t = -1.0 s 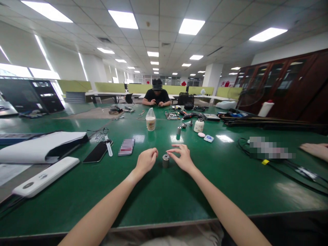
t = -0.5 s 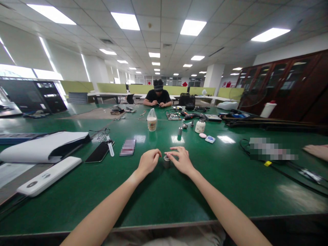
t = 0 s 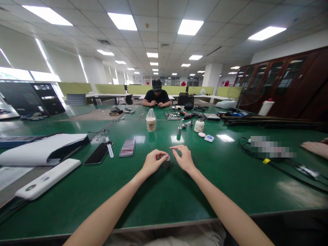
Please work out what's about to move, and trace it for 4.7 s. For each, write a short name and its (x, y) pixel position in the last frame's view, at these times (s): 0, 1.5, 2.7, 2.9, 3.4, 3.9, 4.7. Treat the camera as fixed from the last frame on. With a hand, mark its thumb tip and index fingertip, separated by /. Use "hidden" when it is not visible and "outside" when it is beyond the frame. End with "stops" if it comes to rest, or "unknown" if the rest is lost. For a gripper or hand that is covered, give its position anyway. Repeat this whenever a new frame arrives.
small dark metal screw: (168, 155) (168, 152) (176, 150) (168, 153) (166, 154) (167, 153) (154, 155)
left hand: (168, 156)/(168, 155) (160, 150)/(163, 146) (154, 153)/(156, 159) (154, 155)/(157, 160) (158, 156)/(162, 160) (166, 155)/(167, 153) (153, 154)/(153, 154)
right hand: (174, 150)/(170, 149) (170, 154)/(168, 152) (177, 150)/(176, 150) (170, 152)/(167, 152) (168, 155)/(166, 155) (172, 151)/(168, 147) (174, 149)/(172, 148)

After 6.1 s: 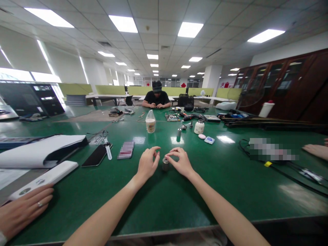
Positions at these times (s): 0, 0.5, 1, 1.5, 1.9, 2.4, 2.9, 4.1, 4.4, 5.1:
small dark metal screw: (166, 156) (176, 154) (173, 152) (165, 157) (167, 158) (153, 157) (166, 158) (172, 149) (173, 156) (164, 157)
left hand: (158, 153)/(160, 149) (156, 154)/(159, 151) (156, 154)/(159, 155) (160, 156)/(162, 155) (167, 158)/(167, 157) (153, 156)/(152, 157) (166, 157)/(166, 157) (152, 153)/(154, 159) (152, 155)/(150, 162) (153, 155)/(153, 163)
right hand: (167, 156)/(166, 155) (177, 154)/(177, 154) (174, 152)/(173, 153) (167, 158)/(165, 157) (178, 154)/(173, 159) (179, 154)/(180, 161) (178, 155)/(181, 163) (172, 150)/(171, 150) (174, 156)/(174, 154) (166, 158)/(164, 157)

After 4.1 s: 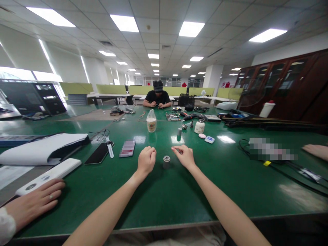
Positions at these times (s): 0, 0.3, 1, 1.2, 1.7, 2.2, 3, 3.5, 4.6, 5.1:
small dark metal screw: (172, 148) (174, 155) (165, 156) (166, 157) (167, 155) (155, 156) (167, 156) (168, 154) (175, 151) (165, 155)
left hand: (153, 152)/(155, 158) (152, 153)/(151, 160) (154, 153)/(153, 161) (158, 155)/(161, 158) (166, 155)/(167, 154) (154, 156)/(153, 155) (167, 157)/(167, 155) (161, 152)/(164, 148) unknown
right hand: (173, 149)/(172, 149) (174, 155)/(174, 152) (167, 157)/(165, 155) (168, 155)/(166, 150) (174, 151)/(170, 149) (175, 151)/(171, 149) (174, 151)/(170, 149) (169, 156)/(167, 153) (176, 152)/(176, 151) (167, 156)/(166, 154)

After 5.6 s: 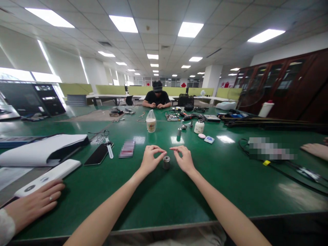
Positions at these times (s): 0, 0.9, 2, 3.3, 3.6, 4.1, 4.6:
small dark metal screw: (166, 152) (168, 156) (177, 152) (165, 156) (166, 155) (167, 152) (159, 152)
left hand: (165, 153)/(165, 152) (168, 156)/(168, 155) (158, 152)/(161, 152) (161, 154)/(164, 154) (163, 155)/(166, 154) (165, 152)/(166, 151) (158, 154)/(158, 152)
right hand: (175, 151)/(171, 149) (178, 152)/(171, 150) (177, 152)/(178, 152) (167, 158)/(165, 156) (168, 157)/(166, 155) (180, 152)/(180, 159) (179, 153)/(181, 160)

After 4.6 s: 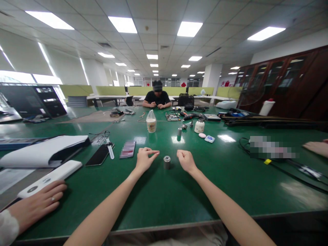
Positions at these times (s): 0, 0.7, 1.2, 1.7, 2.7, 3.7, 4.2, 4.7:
small dark metal screw: (159, 152) (168, 156) (165, 156) (175, 154) (166, 155) (158, 155) (167, 155) (168, 154)
left hand: (158, 154)/(158, 152) (168, 158)/(169, 156) (152, 151)/(156, 156) (151, 151)/(151, 158) (165, 156)/(166, 154) (158, 155)/(158, 154) (166, 157)/(167, 155) (163, 152)/(164, 154)
right hand: (179, 153)/(181, 160) (178, 154)/(180, 161) (167, 156)/(166, 155) (176, 155)/(176, 153) (173, 151)/(170, 149) (174, 152)/(170, 151) (174, 152)/(170, 151) (169, 157)/(168, 153)

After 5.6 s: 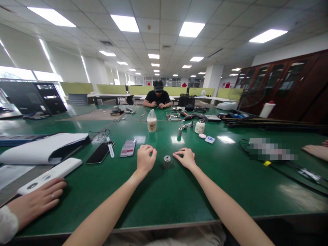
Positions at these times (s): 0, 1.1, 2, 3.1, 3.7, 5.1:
small dark metal screw: (173, 154) (164, 150) (167, 156) (168, 151) (175, 155) (168, 156)
left hand: (155, 149)/(155, 155) (163, 151)/(163, 150) (166, 156)/(166, 155) (152, 151)/(155, 158) (152, 151)/(152, 159) (168, 157)/(168, 156)
right hand: (174, 154)/(174, 154) (179, 152)/(180, 159) (179, 154)/(181, 160) (169, 152)/(168, 152) (177, 150)/(176, 151) (172, 153)/(171, 147)

